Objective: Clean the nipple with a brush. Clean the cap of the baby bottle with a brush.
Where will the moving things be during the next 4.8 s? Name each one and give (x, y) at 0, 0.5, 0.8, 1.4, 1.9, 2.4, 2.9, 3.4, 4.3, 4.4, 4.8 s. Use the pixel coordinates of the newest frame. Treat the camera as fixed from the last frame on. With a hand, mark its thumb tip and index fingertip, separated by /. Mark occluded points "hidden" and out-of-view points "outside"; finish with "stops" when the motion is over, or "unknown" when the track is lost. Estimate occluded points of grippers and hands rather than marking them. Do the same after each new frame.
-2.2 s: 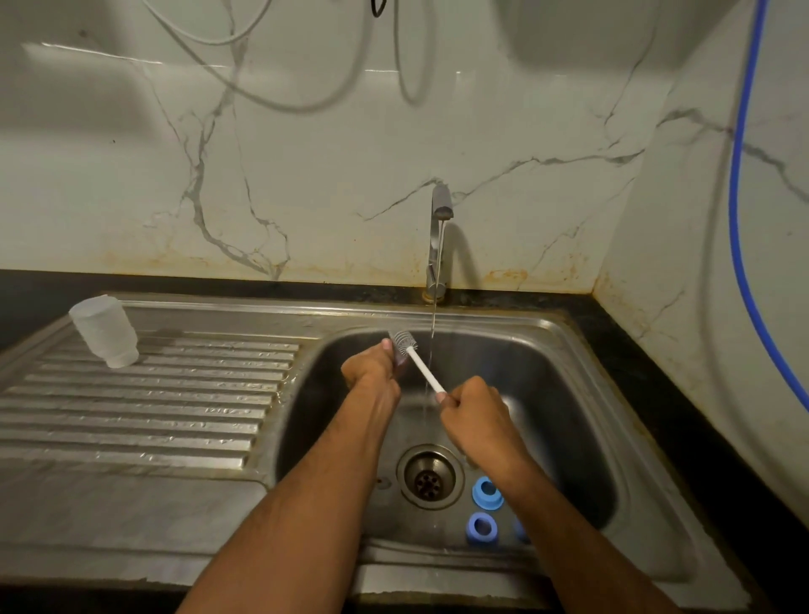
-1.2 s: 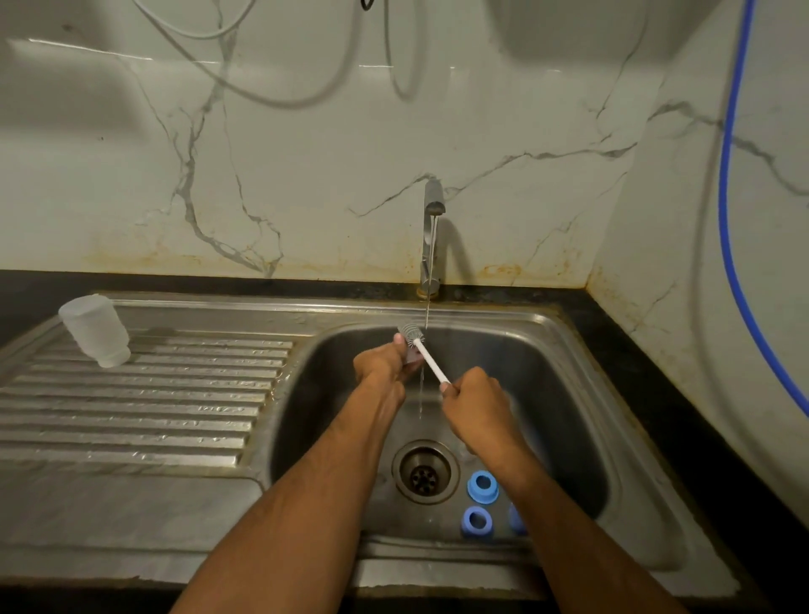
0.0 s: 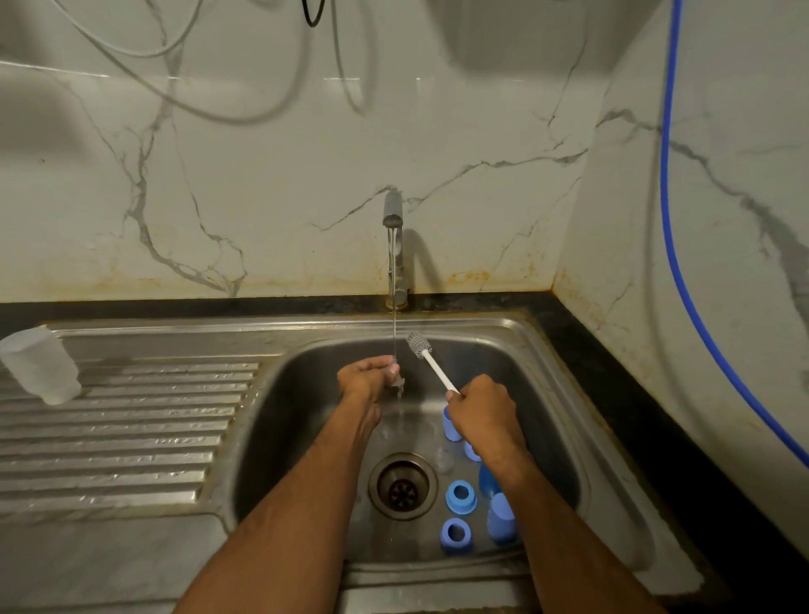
white bottle brush with grey bristles: (444, 379) (441, 377) (442, 376) (439, 403) (344, 378) (190, 400) (171, 394) (180, 393) (228, 378) (262, 377) (420, 378)
clear silicone bottle nipple: (396, 376) (395, 371) (400, 370) (397, 375) (294, 347) (158, 382) (152, 378) (147, 378) (120, 385) stops
left hand: (398, 373)/(394, 361) (390, 376)/(398, 368) (398, 371)/(403, 367) (393, 365)/(394, 359) (278, 344)/(275, 336) (117, 382)/(115, 371) (107, 374)/(105, 362) (106, 377)/(104, 365) (147, 365)/(140, 344) (187, 371)/(183, 350) (356, 381)/(354, 365)
right hand: (452, 390)/(459, 400) (450, 389)/(458, 399) (451, 391)/(459, 401) (447, 416)/(453, 429) (348, 396)/(358, 413) (199, 413)/(215, 420) (174, 409)/(189, 415) (178, 407)/(198, 409) (239, 395)/(255, 401) (274, 396)/(289, 400) (427, 397)/(438, 417)

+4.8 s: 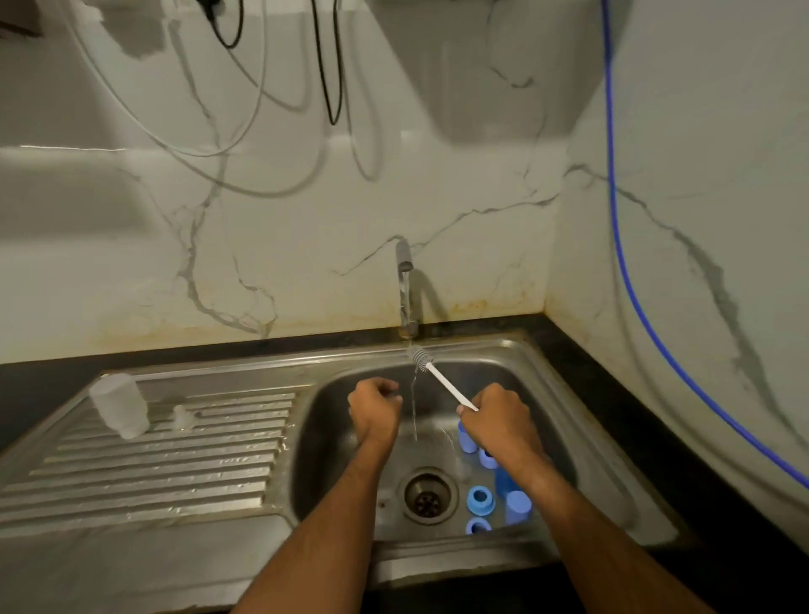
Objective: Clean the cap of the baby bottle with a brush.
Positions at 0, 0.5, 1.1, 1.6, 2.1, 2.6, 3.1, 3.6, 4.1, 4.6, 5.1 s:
white bottle brush with grey bristles: (455, 391) (508, 384) (510, 393) (498, 402) (468, 394) (466, 396) (474, 398) (471, 408) (444, 397) stops
blue baby bottle cap: (466, 438) (466, 438) (482, 435) (460, 434) (418, 407) (412, 391) (425, 379) (393, 382) (401, 372) (405, 364) (406, 364)
left hand: (399, 400)/(396, 387) (481, 416)/(469, 404) (488, 450)/(479, 426) (467, 443)/(458, 422) (424, 414)/(414, 394) (410, 387)/(398, 387) (428, 379)/(427, 388) (401, 379)/(393, 385) (406, 368)/(409, 379) (404, 360)/(406, 367) (405, 362)/(405, 367)
right hand: (462, 406)/(472, 422) (514, 396)/(519, 405) (516, 403)/(521, 410) (507, 415)/(515, 425) (475, 404)/(485, 411) (470, 407)/(481, 416) (481, 410)/(490, 418) (480, 417)/(493, 433) (456, 407)/(464, 424) stops

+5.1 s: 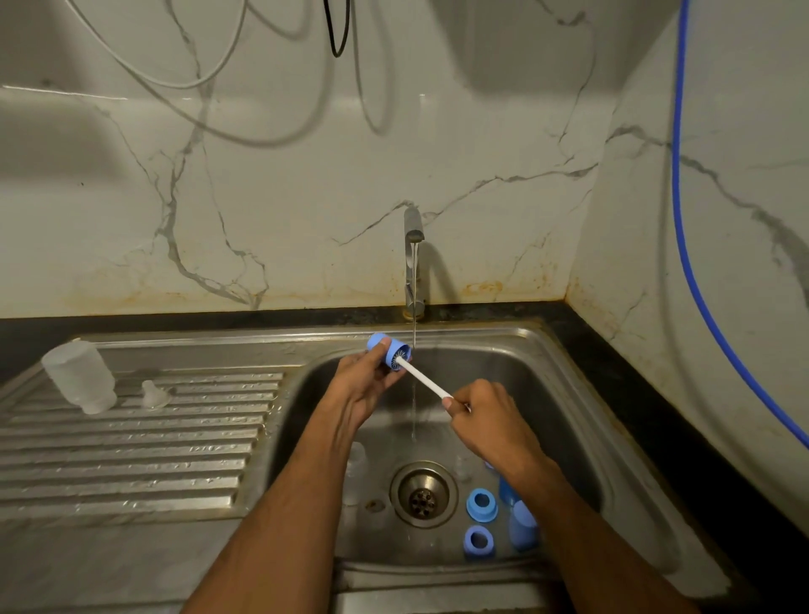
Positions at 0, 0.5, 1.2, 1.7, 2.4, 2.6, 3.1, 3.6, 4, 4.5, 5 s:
blue baby bottle cap: (389, 349) (386, 351) (388, 357) (379, 350) (380, 357) (378, 354) (373, 355) (370, 351) (380, 355) stops
left hand: (388, 346)/(388, 352) (385, 346)/(385, 353) (384, 351)/(384, 356) (381, 342)/(385, 354) (372, 351)/(374, 353) (374, 334)/(380, 343) (374, 340)/(377, 351) (368, 339)/(368, 349) (377, 340)/(382, 345) (388, 347)/(388, 358) (386, 347)/(387, 354)
right hand: (445, 397)/(454, 417) (444, 402)/(458, 425) (447, 400)/(455, 427) (441, 397)/(449, 425) (443, 405)/(439, 421) (439, 399)/(434, 416) (440, 407)/(434, 421) stops

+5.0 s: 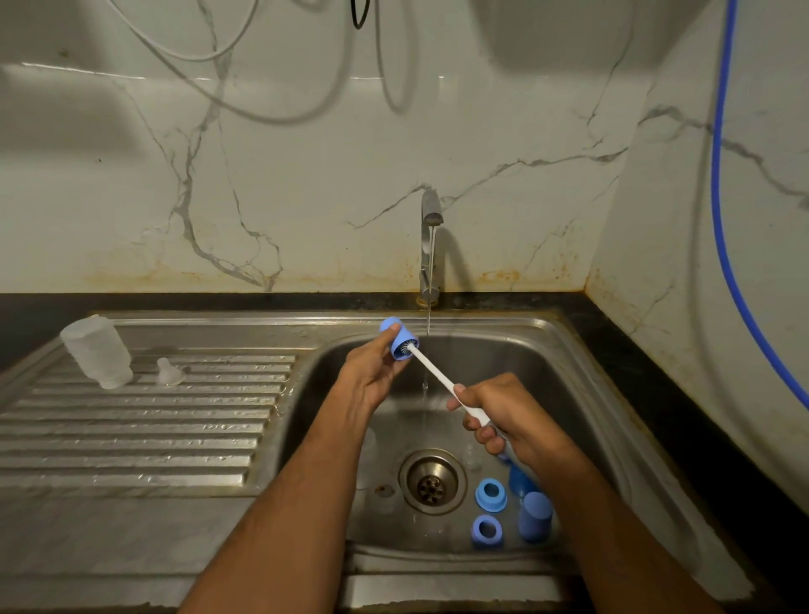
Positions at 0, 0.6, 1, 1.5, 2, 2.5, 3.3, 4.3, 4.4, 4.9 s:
white bottle brush with grey bristles: (442, 379) (443, 380) (470, 378) (439, 376) (442, 376) (435, 383) (435, 366) (435, 370) (431, 370) (434, 380)
blue baby bottle cap: (398, 338) (370, 334) (376, 344) (387, 349) (390, 347) (375, 349) (396, 349) (393, 349) (391, 349) (381, 348)
left hand: (400, 331)/(401, 339) (366, 323)/(369, 331) (380, 335)/(373, 345) (392, 352)/(388, 343) (386, 347)/(382, 347) (378, 342)/(377, 344) (394, 337)/(398, 340) (387, 335)/(392, 343) (387, 331)/(393, 340) (381, 349)/(386, 338)
right hand: (460, 391)/(449, 409) (463, 393)/(453, 411) (486, 401)/(478, 410) (451, 385)/(456, 409) (455, 387)/(459, 411) (448, 394)/(460, 423) (447, 378)/(451, 405) (447, 382)/(452, 411) (445, 382)/(450, 410) (448, 391)/(455, 422)

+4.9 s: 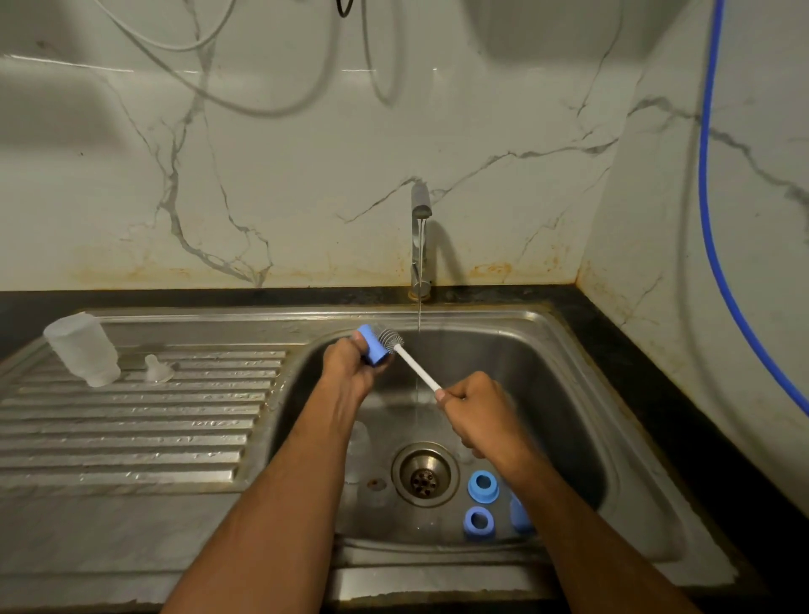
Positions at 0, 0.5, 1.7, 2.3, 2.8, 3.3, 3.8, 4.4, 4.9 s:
white bottle brush with grey bristles: (425, 376) (454, 368) (444, 373) (470, 374) (483, 353) (477, 357) (474, 357) (472, 392) (350, 361)
blue baby bottle cap: (372, 344) (386, 344) (403, 361) (407, 374) (417, 361) (423, 372) (416, 368) (421, 366) (291, 333)
left hand: (372, 345)/(377, 334) (389, 340)/(388, 335) (404, 361)/(399, 347) (411, 373)/(400, 360) (429, 360)/(410, 349) (428, 383)/(419, 358) (432, 368)/(411, 357) (429, 369)/(414, 352) (293, 339)/(273, 322)
right hand: (438, 387)/(445, 417) (463, 379)/(475, 404) (459, 387)/(473, 406) (485, 388)/(489, 408) (498, 365)/(501, 388) (492, 372)/(496, 394) (489, 373)/(494, 396) (489, 403)/(495, 425) (368, 375)/(379, 397)

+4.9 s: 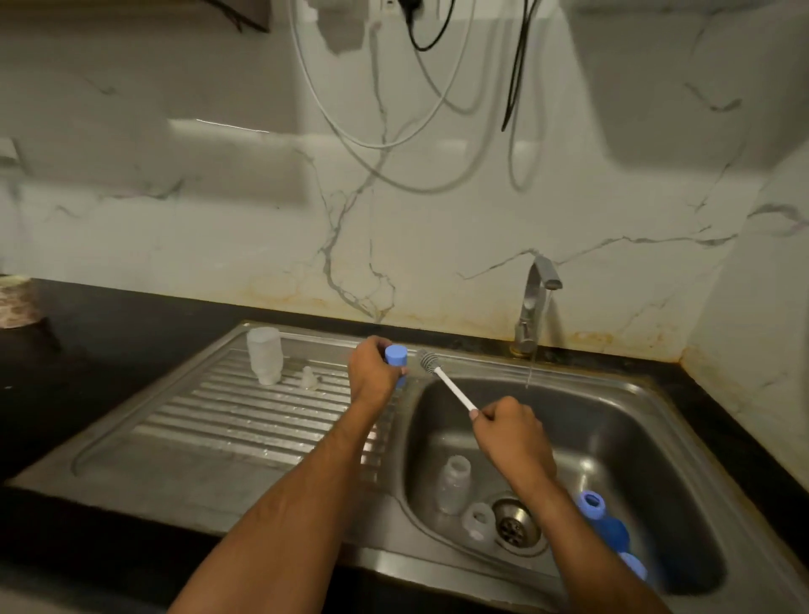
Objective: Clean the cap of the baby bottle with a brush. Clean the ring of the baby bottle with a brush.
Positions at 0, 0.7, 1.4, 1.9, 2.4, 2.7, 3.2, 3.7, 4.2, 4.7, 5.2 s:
white bottle brush with grey bristles: (460, 395) (371, 388) (383, 381) (448, 389) (566, 411) (601, 419) (612, 429) (612, 429) (620, 438) (575, 420) (549, 422)
blue baby bottle cap: (397, 363) (330, 371) (326, 375) (320, 374) stops
lavender-blue baby bottle ring: (592, 505) (592, 505) (592, 505) (592, 505) (592, 505) (592, 505) (592, 505) (588, 495) (573, 468) (527, 416) (493, 406)
left hand: (407, 369)/(393, 352) (332, 376)/(320, 355) (329, 360)/(310, 340) (392, 377)/(378, 354) (512, 419)/(497, 394) (555, 448)/(549, 426) (564, 498)/(567, 474) (572, 508)/(575, 489) (568, 483)/(565, 466) (529, 426)/(514, 411) (493, 412)/(482, 398)
right hand: (475, 410)/(482, 431) (378, 399)/(388, 415) (396, 393)/(400, 411) (464, 407)/(466, 431) (579, 428)/(587, 449) (617, 436)/(617, 457) (626, 443)/(632, 460) (627, 442)/(635, 453) (637, 453)/(639, 469) (594, 432)/(604, 449) (563, 434)/(573, 452)

